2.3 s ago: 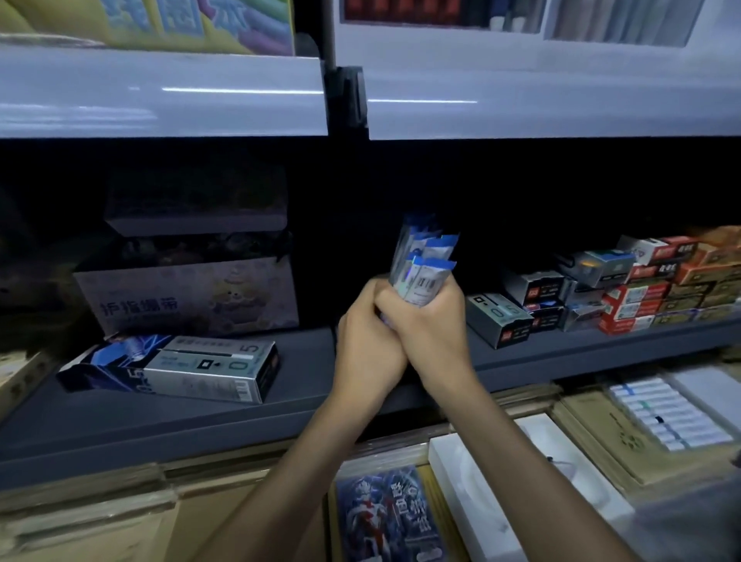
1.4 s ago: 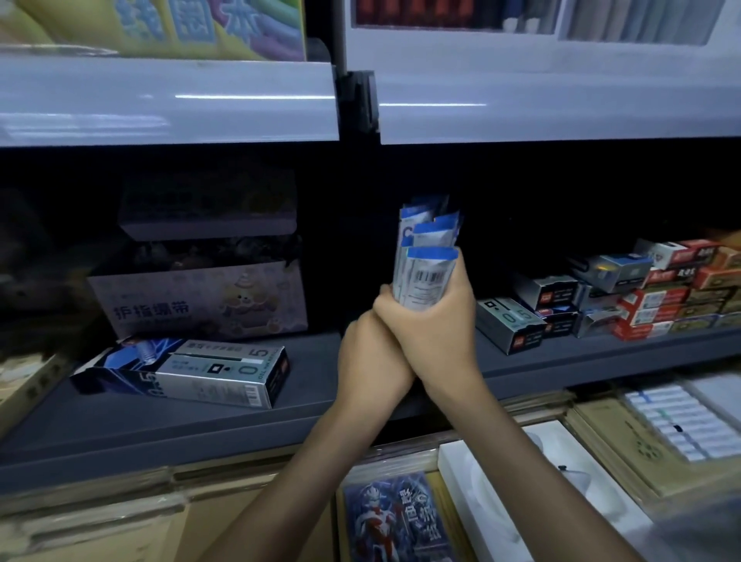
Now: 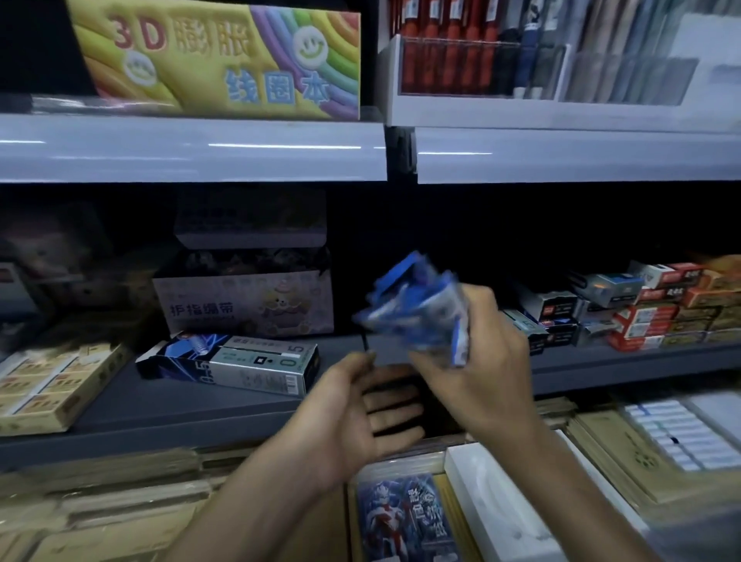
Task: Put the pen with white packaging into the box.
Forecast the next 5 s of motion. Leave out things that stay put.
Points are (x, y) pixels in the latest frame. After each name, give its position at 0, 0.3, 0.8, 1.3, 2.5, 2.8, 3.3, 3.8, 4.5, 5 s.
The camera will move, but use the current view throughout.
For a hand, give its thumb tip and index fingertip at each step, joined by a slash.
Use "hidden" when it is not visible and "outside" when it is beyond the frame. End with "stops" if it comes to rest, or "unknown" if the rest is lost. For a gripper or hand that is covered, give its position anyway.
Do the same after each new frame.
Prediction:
bunch of white and blue pen refill packets: (419, 311) (395, 451) (399, 477) (370, 376) (421, 319) (422, 311) (332, 410) (207, 399) (210, 415) (167, 467)
white and blue pen refill packet: hidden hidden hidden hidden hidden hidden hidden (237, 441) (229, 373) (260, 401)
left hand: (382, 350)/(417, 372) (396, 411)/(416, 479) (401, 527)/(388, 515) (380, 462)/(360, 454) (362, 354)/(400, 341) (368, 345)/(411, 338) (381, 420)/(382, 405) (254, 402)/(254, 402) (221, 459)/(204, 446) (214, 432)/(223, 433)
right hand: (418, 326)/(437, 301) (400, 399)/(400, 398) (379, 435)/(363, 423) (394, 422)/(418, 369) (365, 328)/(382, 326) (356, 348)/(368, 334) (314, 475)/(298, 442) (237, 440)/(279, 419) (257, 302)/(246, 294) (259, 323)/(269, 317)

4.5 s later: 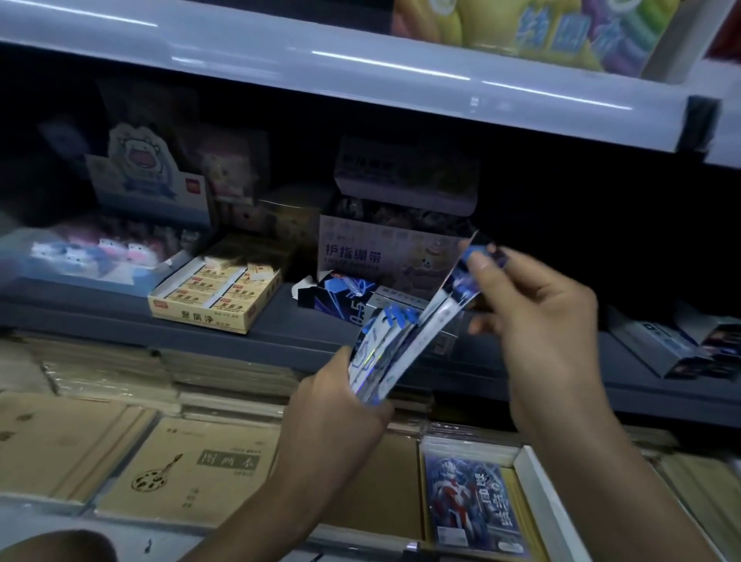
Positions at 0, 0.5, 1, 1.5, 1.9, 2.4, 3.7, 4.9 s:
bunch of white and blue pen refill packets: (377, 353) (365, 389) (333, 398) (325, 385) (390, 380) (439, 394) (434, 449) (435, 448)
blue and silver pen refill box: (376, 306) (376, 306) (376, 306) (409, 313) (464, 352) (497, 391) (462, 500) (479, 442)
white and blue pen refill packet: (434, 319) (452, 353) (358, 370) hidden hidden hidden hidden hidden
white and blue pen refill packet: hidden hidden hidden hidden hidden hidden (482, 438) (563, 433)
left hand: (383, 395)/(371, 380) (416, 369)/(411, 373) (373, 387)/(378, 383) (364, 365)/(354, 374) (440, 362)/(437, 356) (504, 403)/(486, 383) (460, 510)/(452, 479) (446, 480)/(421, 440)
right hand: (478, 257)/(469, 247) (468, 278)/(472, 275) (376, 276)/(369, 292) (413, 371)/(444, 327) (465, 392)/(467, 341) (503, 435)/(517, 373) (544, 411)/(525, 400) (635, 410)/(635, 420)

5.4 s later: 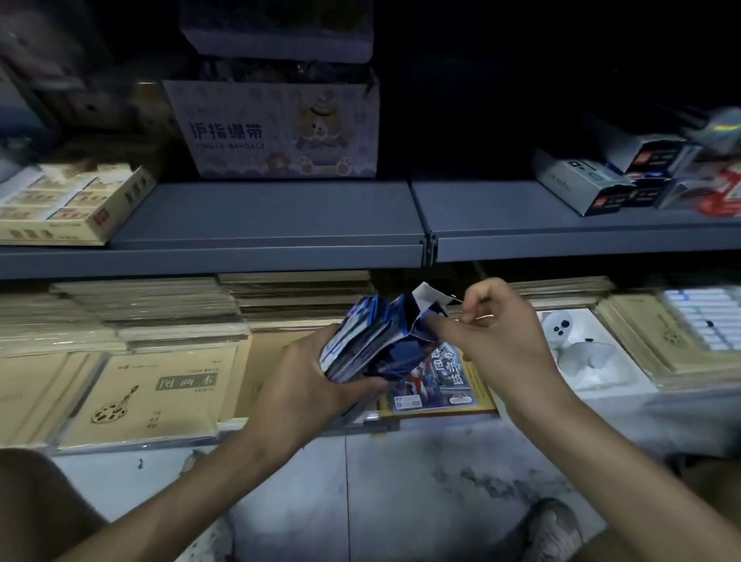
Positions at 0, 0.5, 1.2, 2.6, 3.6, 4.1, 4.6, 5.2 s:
bunch of white and blue pen refill packets: (361, 338) (351, 388) (367, 371) (354, 369) (381, 341) (388, 349) (357, 371) (361, 388)
blue and silver pen refill box: (403, 353) (388, 442) (385, 421) (390, 411) (443, 313) (457, 330) (401, 388) (400, 437)
white and blue pen refill packet: hidden hidden hidden (397, 335) (476, 307) (461, 318) hidden hidden
left hand: (389, 386)/(365, 353) (394, 432)/(393, 400) (400, 413)/(394, 385) (398, 406)/(390, 380) (391, 371)/(377, 327) (404, 380)/(389, 337) (405, 395)/(391, 376) (402, 427)/(399, 403)
right hand: (425, 318)/(460, 312) (422, 309)/(420, 308) (421, 321)/(426, 319) (439, 308)/(445, 283) (439, 321)/(478, 308) (435, 336)/(442, 316) (437, 311)/(462, 289) (432, 313)/(421, 306)

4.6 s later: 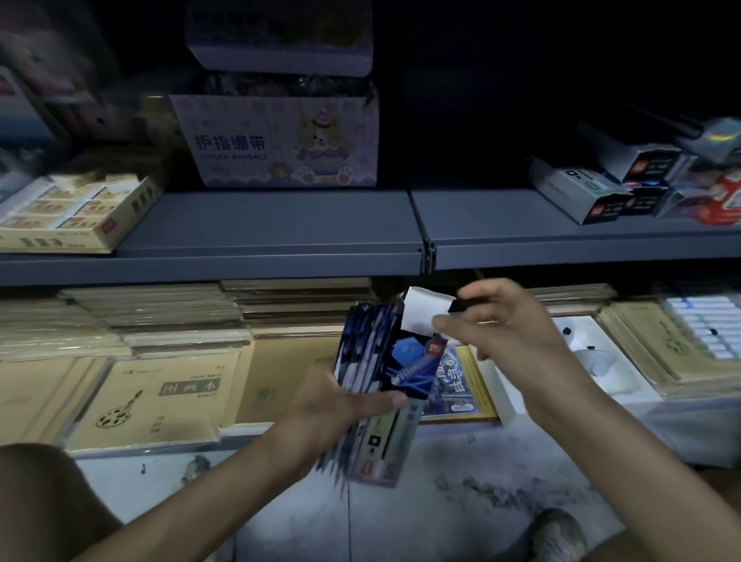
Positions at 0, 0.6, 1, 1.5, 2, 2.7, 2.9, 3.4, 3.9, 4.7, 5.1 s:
bunch of white and blue pen refill packets: (357, 377) (360, 394) (361, 383) (356, 396) (360, 393) (354, 341) (355, 341) (373, 350) stops
blue and silver pen refill box: (399, 394) (398, 443) (391, 424) (399, 439) (395, 436) (391, 367) (393, 357) (418, 328) (423, 332) (402, 373) (406, 373)
white and blue pen refill packet: hidden hidden (392, 354) (395, 363) (405, 358) (523, 280) (537, 278) (509, 307) (507, 309) (502, 310) (465, 328)
white and blue pen refill packet: hidden hidden hidden hidden hidden (383, 324) (381, 324) (416, 345) (426, 350) (403, 337) (407, 336)
left hand: (404, 401)/(390, 382) (401, 433)/(398, 410) (398, 427)/(391, 400) (398, 441)/(393, 410) (399, 440)/(398, 407) (387, 389)/(370, 358) (383, 384)/(367, 351) (379, 386)/(365, 352) (373, 388)/(362, 359) (392, 398)/(372, 360) (398, 398)/(378, 356)
right hand: (435, 318)/(460, 296) (430, 320)/(419, 313) (448, 298)/(442, 302) (440, 317)/(436, 308) (453, 305)/(436, 296) (596, 228)/(598, 240) (602, 236)/(610, 249) (559, 265)/(561, 273) (549, 265)/(546, 273) (549, 271)/(545, 275) (469, 313)/(482, 311)

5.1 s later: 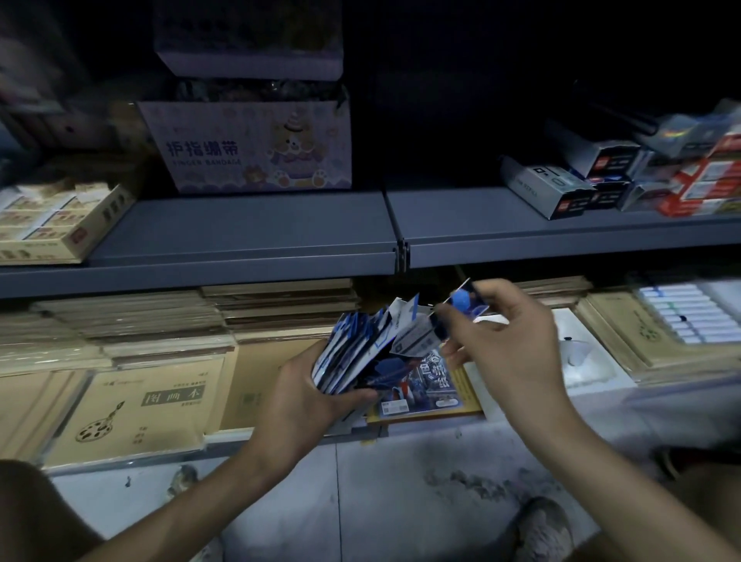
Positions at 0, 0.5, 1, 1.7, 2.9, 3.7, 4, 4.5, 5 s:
bunch of white and blue pen refill packets: (353, 348) (359, 348) (360, 345) (328, 367) (337, 398) (312, 347) (316, 345) (338, 360) (345, 362)
blue and silver pen refill box: (384, 371) (391, 365) (392, 362) (363, 404) (370, 445) (351, 367) (357, 354) (387, 336) (396, 341)
white and blue pen refill packet: (384, 334) (390, 336) (392, 331) (352, 332) (375, 353) (469, 281) (450, 296) (419, 327) (411, 328)
left hand: (377, 396)/(357, 355) (374, 394)/(357, 354) (380, 390)/(359, 348) (371, 404)/(355, 376) (366, 449)/(354, 407) (354, 386)/(336, 359) (349, 386)/(335, 355) (356, 383)/(341, 344) (364, 387)/(348, 348)
right hand: (441, 309)/(453, 307) (419, 321)/(429, 330) (404, 321)/(407, 323) (416, 318)/(422, 315) (391, 335)/(393, 307) (483, 266)/(488, 291) (460, 282)/(475, 318) (385, 334)/(403, 345) (386, 344)/(403, 329)

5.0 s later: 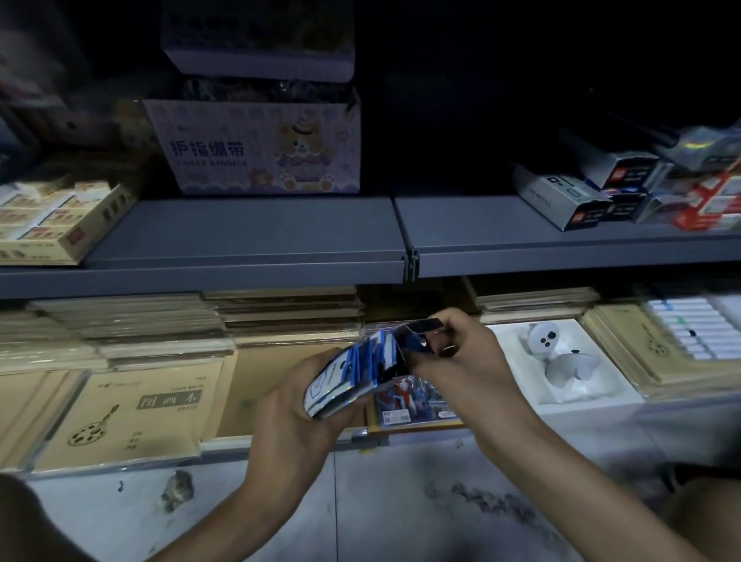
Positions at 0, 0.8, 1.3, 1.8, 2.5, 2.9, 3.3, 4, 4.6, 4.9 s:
bunch of white and blue pen refill packets: (350, 374) (354, 386) (339, 389) (349, 421) (333, 398) (311, 373) (302, 378) (299, 374) (330, 374) (340, 379)
blue and silver pen refill box: (403, 353) (412, 365) (377, 416) (396, 456) (362, 432) (343, 414) (342, 397) (339, 396) (370, 376) (384, 371)
white and blue pen refill packet: hidden hidden hidden (371, 403) (387, 365) (381, 373) (419, 352) (490, 257) (489, 341) (467, 338)
left hand: (368, 401)/(352, 359) (371, 404)/(356, 367) (379, 425)/(364, 394) (402, 465)/(369, 419) (369, 433)/(356, 403) (340, 408)/(343, 395) (345, 399)/(326, 372) (342, 393)/(322, 372) (354, 407)/(338, 371) (362, 408)/(345, 370)
right hand: (393, 356)/(411, 341) (412, 359)/(402, 354) (421, 330)/(432, 309) (411, 351)/(398, 339) (458, 313)/(457, 318) (436, 352)/(461, 325) (457, 333)/(446, 329) (447, 339)/(428, 320) (424, 357)/(430, 352) (411, 361)/(422, 341)

